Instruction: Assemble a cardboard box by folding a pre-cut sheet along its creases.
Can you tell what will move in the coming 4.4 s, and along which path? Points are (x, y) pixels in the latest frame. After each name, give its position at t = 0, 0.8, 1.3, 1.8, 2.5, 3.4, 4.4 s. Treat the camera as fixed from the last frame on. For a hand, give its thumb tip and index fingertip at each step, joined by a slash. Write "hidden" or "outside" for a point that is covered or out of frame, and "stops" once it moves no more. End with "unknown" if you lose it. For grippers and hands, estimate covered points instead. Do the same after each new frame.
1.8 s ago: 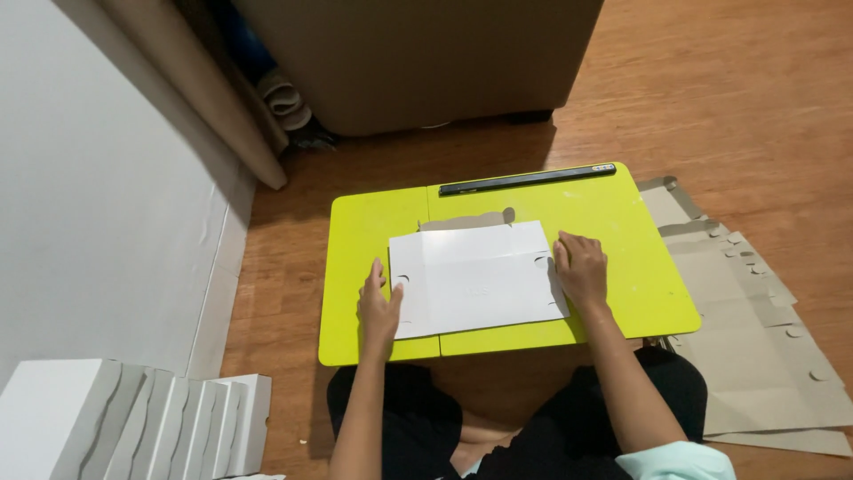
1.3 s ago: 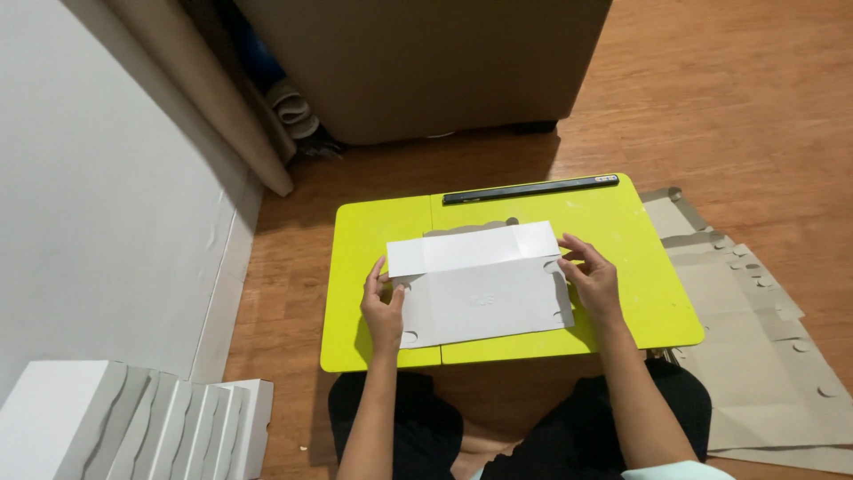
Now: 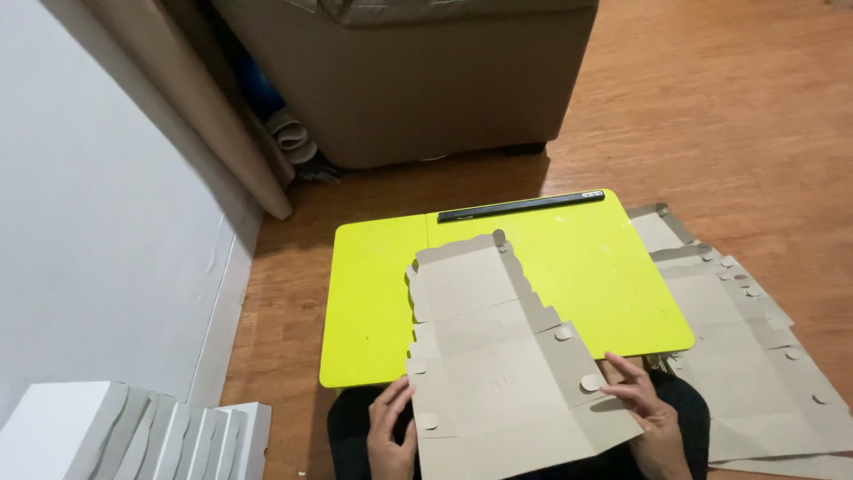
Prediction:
pre-cut cardboard box blank, white outside and brown inside: (490, 349) (485, 340) (480, 325) (477, 303) (476, 308) (473, 300) (472, 298)
left hand: (415, 415)/(412, 387) (427, 391)/(424, 370) (392, 294)/(390, 286) (418, 261)/(410, 237) (494, 365)/(484, 328) (492, 353)/(479, 320) (427, 408)/(399, 384)
right hand: (611, 403)/(602, 393) (578, 386)/(578, 361) (578, 381)/(570, 356) (570, 345)/(564, 323) (490, 348)/(491, 320) (537, 378)/(541, 344) (559, 390)/(585, 366)

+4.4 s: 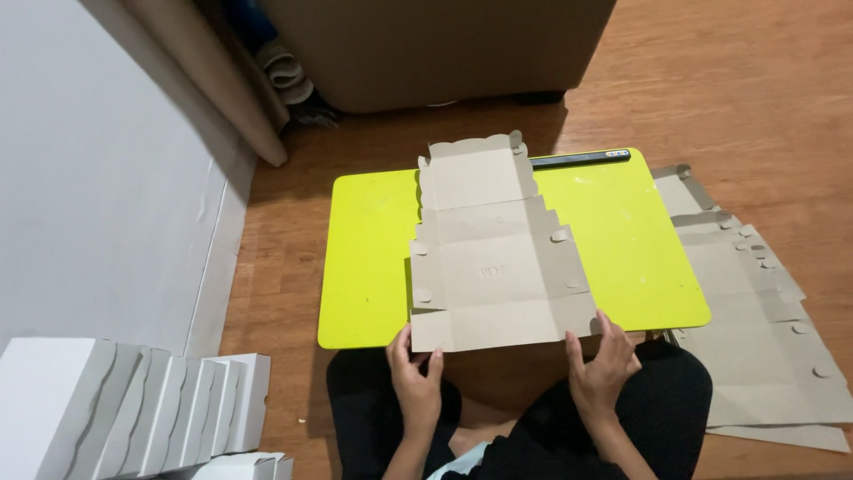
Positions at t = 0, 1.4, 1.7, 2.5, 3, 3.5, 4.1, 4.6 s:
pre-cut cardboard box blank, white outside and brown inside: (488, 243) (475, 244) (472, 246) (472, 241) stops
left hand: (437, 350)/(410, 326) (453, 323)/(448, 310) (439, 310)/(437, 290) (441, 295)/(428, 273) (531, 312)/(534, 285) (550, 295)/(534, 280) (548, 287)/(529, 301) (545, 287)/(533, 299)
right hand: (571, 337)/(600, 316) (544, 312)/(545, 298) (545, 301)/(545, 286) (549, 286)/(540, 267) (547, 284)/(540, 265) (554, 287)/(546, 263) (553, 292)/(547, 284) (558, 295)/(555, 277)

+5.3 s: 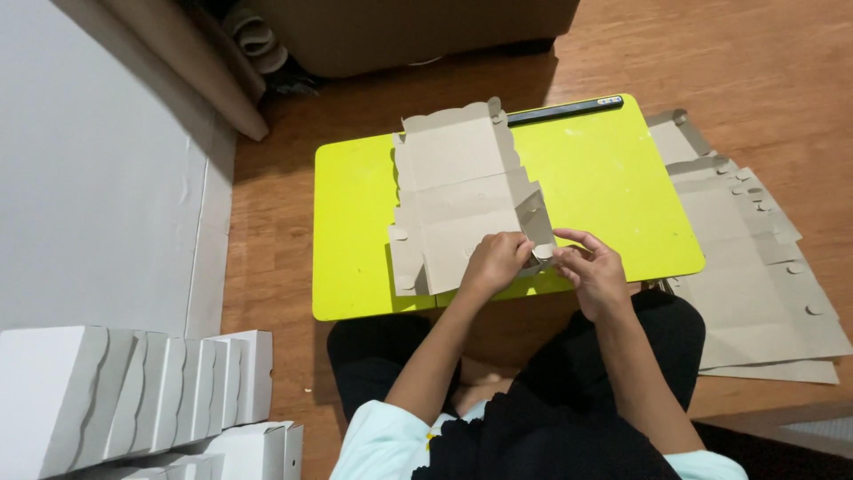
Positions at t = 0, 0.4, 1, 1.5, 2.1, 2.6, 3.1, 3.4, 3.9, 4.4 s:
pre-cut cardboard box blank, white outside and brown inside: (464, 201) (463, 202) (466, 199) (467, 199) (468, 193) (468, 189) stops
left hand: (532, 245)/(524, 265) (534, 246)/(526, 261) (539, 247)/(529, 259) (545, 250)/(534, 260) (545, 246)/(532, 249) (541, 244)/(533, 243) (548, 246)/(537, 250) (548, 253)/(538, 253) (549, 258)/(540, 232) (505, 256)/(522, 219)
right hand: (552, 256)/(555, 231) (540, 257)/(555, 224) (538, 253)/(551, 223) (541, 256)/(553, 228) (545, 250)/(554, 229) (545, 246)/(550, 238) (547, 247)/(551, 240) (547, 247)/(552, 239) (548, 248)/(542, 232) (564, 237)/(560, 224)

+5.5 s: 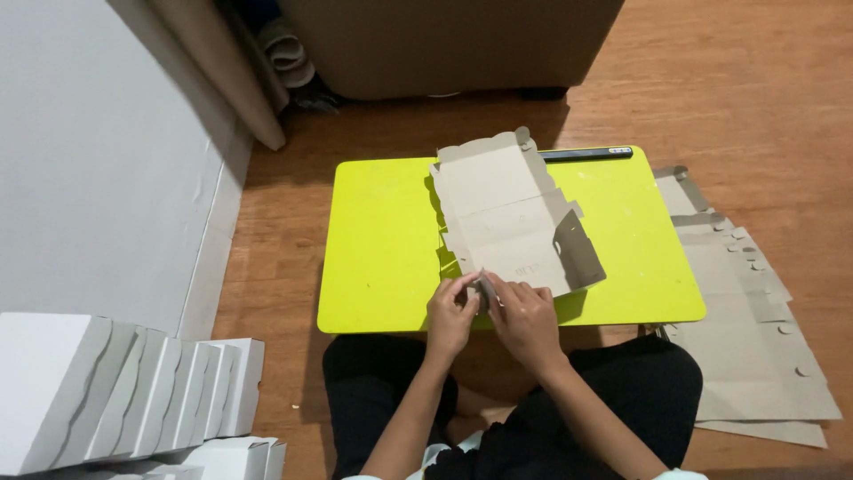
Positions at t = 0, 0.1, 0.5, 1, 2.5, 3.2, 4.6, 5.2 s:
pre-cut cardboard box blank, white outside and brown inside: (507, 220) (508, 220) (516, 216) (520, 211) (539, 213) (538, 212) (546, 212) (542, 220)
left hand: (479, 299)/(478, 275) (485, 302)/(483, 276) (495, 288)/(484, 261) (521, 282)/(513, 256) (528, 283)/(515, 251) (529, 285)/(523, 265) (514, 295)/(512, 272) (455, 251)/(444, 232)
right hand: (488, 297)/(483, 279) (495, 297)/(491, 276) (521, 285)/(520, 273) (529, 282)/(530, 272) (547, 269)/(545, 263) (538, 277)/(536, 270) (516, 288)/(513, 274) (657, 227)/(662, 205)

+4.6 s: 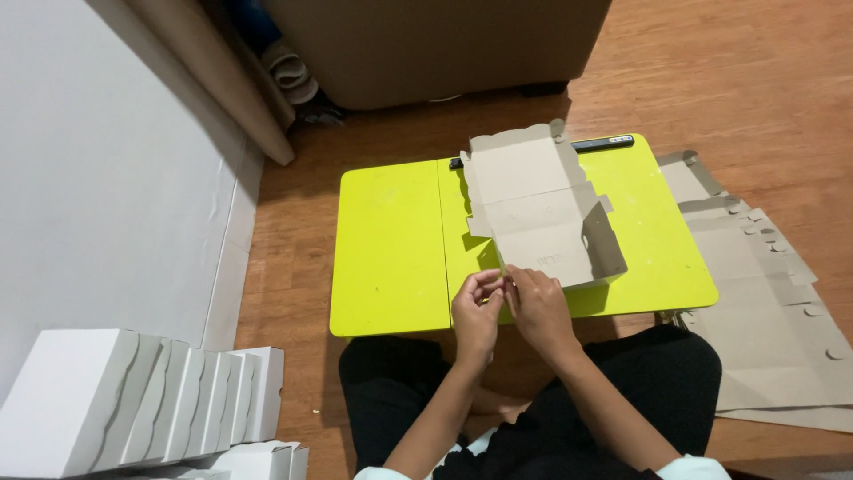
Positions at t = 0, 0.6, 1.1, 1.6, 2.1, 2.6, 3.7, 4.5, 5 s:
pre-cut cardboard box blank, white outside and brown inside: (533, 211) (529, 219) (510, 224) (504, 224) (504, 228) (504, 230) (497, 236) (491, 236) (491, 241)
left hand: (505, 294)/(502, 272) (446, 254)/(435, 236) (441, 211)/(439, 195) (434, 211)/(446, 198) (458, 223)/(456, 197) (470, 223)/(460, 202) (463, 249)/(451, 225) (449, 238)/(440, 206) (506, 192)/(502, 193)
right hand: (508, 287)/(505, 273) (640, 219)/(643, 196) (587, 212)/(578, 198) (578, 212)/(555, 212) (551, 230)/(543, 220) (563, 224)/(551, 218) (556, 224)/(542, 221) stops

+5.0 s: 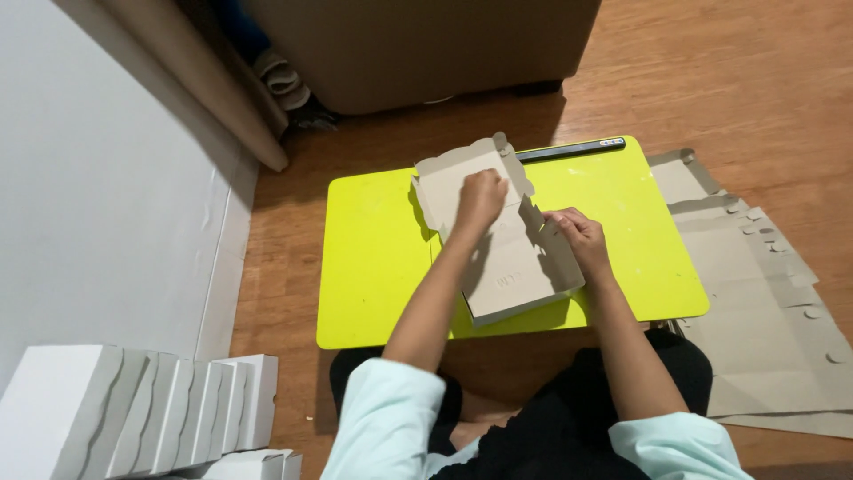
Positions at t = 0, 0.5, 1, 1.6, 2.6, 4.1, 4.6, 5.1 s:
left hand: (506, 184)/(502, 185) (536, 201)/(525, 201) (555, 224)/(538, 217) (537, 235)/(539, 235) (528, 244)/(529, 237) (547, 253)/(541, 227) (492, 236)/(499, 219) (431, 230)/(430, 216)
right hand: (555, 215)/(541, 215) (553, 215)/(540, 214) (554, 222)/(552, 226) (551, 235)/(550, 231) (542, 240)/(550, 223) (536, 236)/(540, 219) (541, 244)/(542, 229) (550, 242)/(545, 226)

